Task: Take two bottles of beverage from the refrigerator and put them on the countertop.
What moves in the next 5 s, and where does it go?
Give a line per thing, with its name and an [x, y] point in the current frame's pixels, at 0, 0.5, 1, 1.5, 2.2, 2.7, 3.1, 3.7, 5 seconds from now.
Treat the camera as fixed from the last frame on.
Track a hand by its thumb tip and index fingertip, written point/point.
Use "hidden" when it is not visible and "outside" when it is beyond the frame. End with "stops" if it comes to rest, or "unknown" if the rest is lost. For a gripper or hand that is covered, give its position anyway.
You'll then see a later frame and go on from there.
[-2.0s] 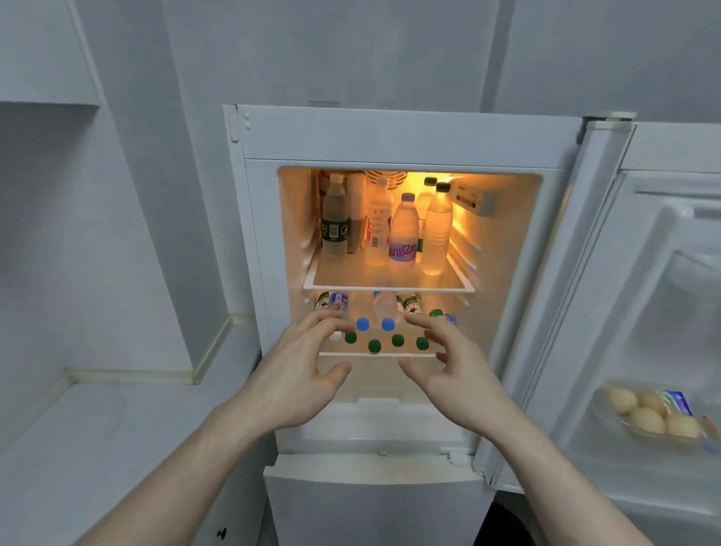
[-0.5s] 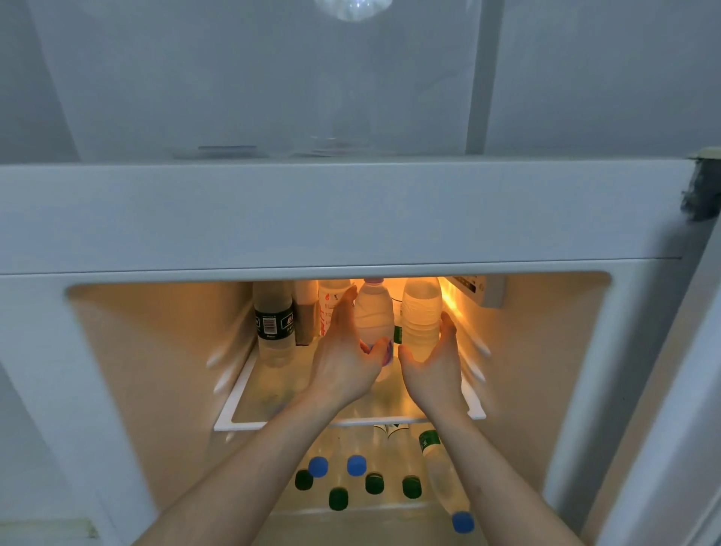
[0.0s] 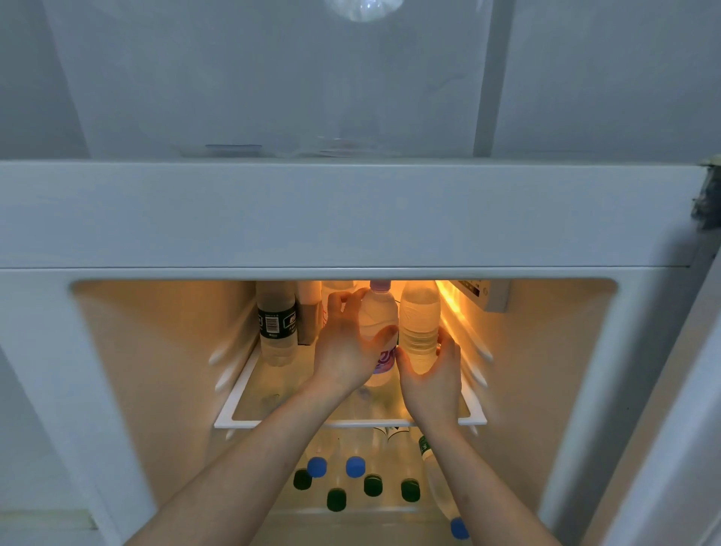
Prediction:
purple-capped bottle with purple label: [379, 331] [357, 342] [276, 423] hidden hidden hidden hidden hidden hidden
unlabeled clear bottle with green cap: [419, 324] [417, 329] [384, 366] outside hidden hidden hidden hidden hidden
left hand: [393, 324]/[367, 291] [370, 343]/[346, 312] [312, 414]/[276, 355] outside unknown
right hand: [398, 340]/[420, 326] [390, 357]/[429, 329] [352, 397]/[388, 353] outside unknown

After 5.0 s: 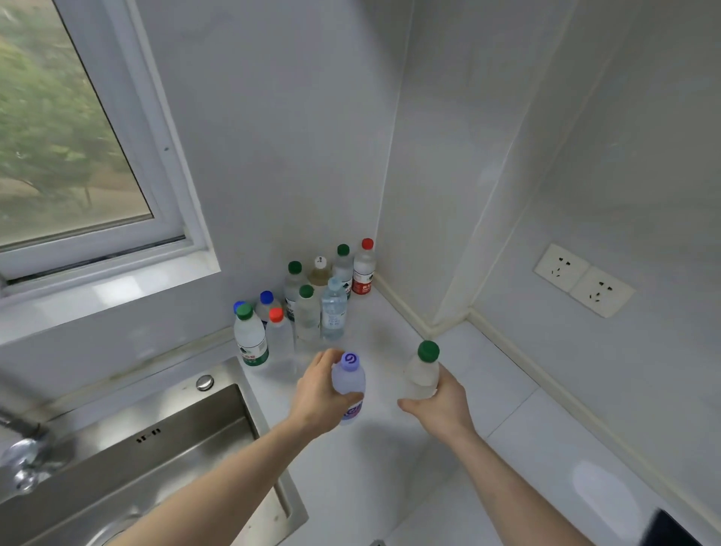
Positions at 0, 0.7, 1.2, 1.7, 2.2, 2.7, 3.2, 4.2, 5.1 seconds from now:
purple-capped bottle with purple label: [349, 385] [364, 335] [367, 333] [370, 340] [373, 319] [370, 294] [362, 291] stops
unlabeled clear bottle with green cap: [420, 377] [408, 348] [408, 351] [409, 344] [405, 338] [405, 338] [404, 325] [376, 277] [373, 278]
left hand: [364, 394]/[349, 359] [373, 355]/[363, 328] [376, 352]/[363, 329] [353, 342]/[368, 325] [359, 309]/[372, 300] [361, 280]/[367, 275] [354, 277]/[358, 275] [347, 286]/[352, 279] [355, 298]/[357, 275]
right hand: [399, 404]/[415, 375] [391, 359]/[408, 338] [391, 357]/[407, 340] [404, 344]/[410, 321] [408, 332]/[411, 315] [410, 333]/[411, 314] [403, 320]/[410, 301] [378, 279]/[381, 263] [390, 281]/[395, 249]

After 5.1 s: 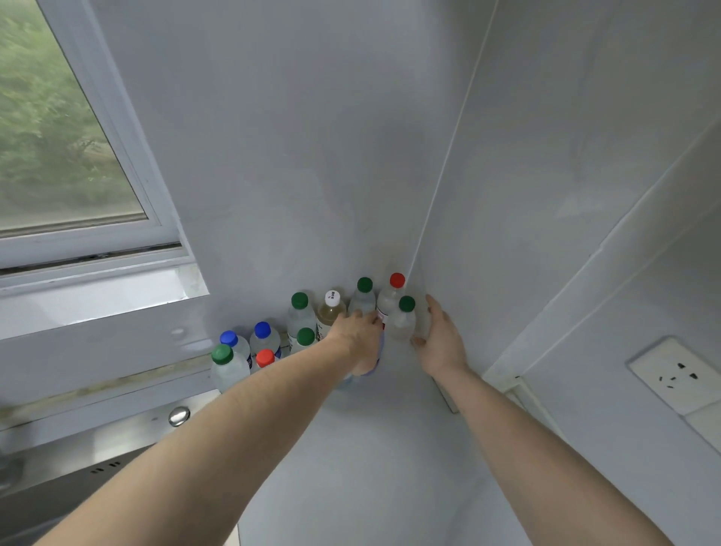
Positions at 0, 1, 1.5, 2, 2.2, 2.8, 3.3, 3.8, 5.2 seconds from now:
left hand: [365, 354]/[375, 321] outside unknown
right hand: [416, 337]/[430, 295] outside unknown

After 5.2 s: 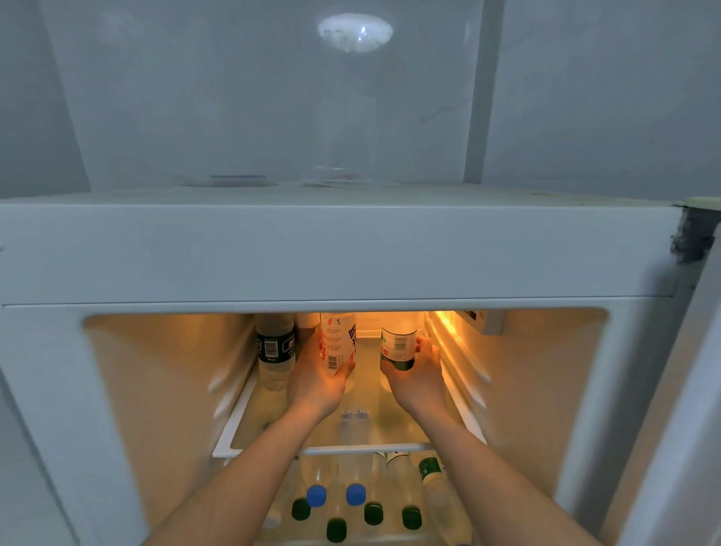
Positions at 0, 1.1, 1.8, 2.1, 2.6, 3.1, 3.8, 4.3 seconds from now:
white-capped bottle with red and white label: [337, 343] [233, 472] hidden hidden hidden hidden hidden hidden
green-capped bottle with green and white label: [399, 346] [357, 436] hidden hidden hidden hidden hidden hidden
left hand: [356, 359]/[333, 332] [282, 502]/[244, 452] unknown
right hand: [381, 360]/[406, 338] [323, 485]/[346, 443] unknown

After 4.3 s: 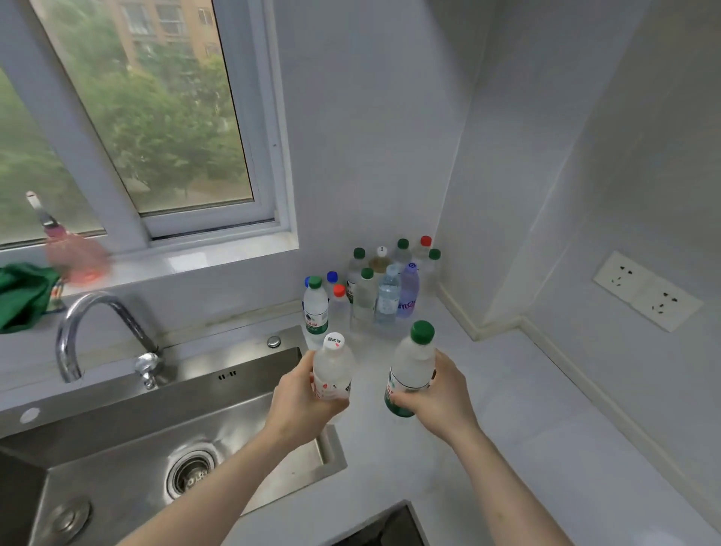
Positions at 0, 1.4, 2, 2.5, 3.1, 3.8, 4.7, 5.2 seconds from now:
white-capped bottle with red and white label: [332, 370] [324, 326] [323, 324] [321, 328] [321, 328] hidden hidden hidden
green-capped bottle with green and white label: [411, 369] [348, 323] [348, 322] [346, 323] [346, 323] hidden hidden hidden
left hand: [346, 400]/[334, 370] [333, 336]/[321, 318] [333, 333]/[317, 318] [312, 371]/[310, 340] [360, 447]/[384, 418] unknown
right hand: [391, 393]/[408, 369] [337, 335]/[345, 317] [339, 334]/[349, 318] [359, 373]/[367, 349] [412, 482]/[450, 442] unknown

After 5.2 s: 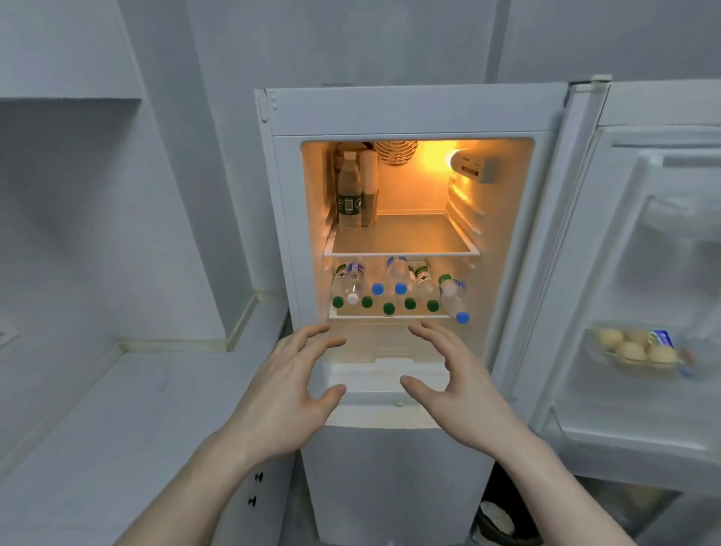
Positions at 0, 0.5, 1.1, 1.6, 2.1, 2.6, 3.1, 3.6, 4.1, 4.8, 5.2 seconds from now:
white-capped bottle with dark green label: [349, 195] [349, 195] [349, 195] [351, 187] [350, 190] [356, 196] [371, 225] [367, 288] [318, 449] hidden hidden
white-capped bottle with green neck band and pale leaf label: [446, 281] [446, 281] [446, 281] [445, 279] [444, 280] [451, 277] [442, 277] [418, 301] [368, 397] hidden hidden
left hand: [343, 383]/[346, 335] [383, 276]/[379, 249] [378, 239]/[364, 212] [372, 202]/[335, 181] [365, 187]/[336, 176] [373, 200]/[347, 182] [384, 228]/[364, 204] [387, 296]/[369, 265] [349, 442]/[310, 422] unknown
right hand: [406, 377]/[410, 324] [426, 278]/[427, 246] [436, 288]/[440, 270] [439, 287]/[452, 271] [435, 281]/[449, 264] [456, 276]/[452, 272] [462, 272]/[458, 264] [431, 270]/[428, 267] [368, 368]/[364, 362] unknown

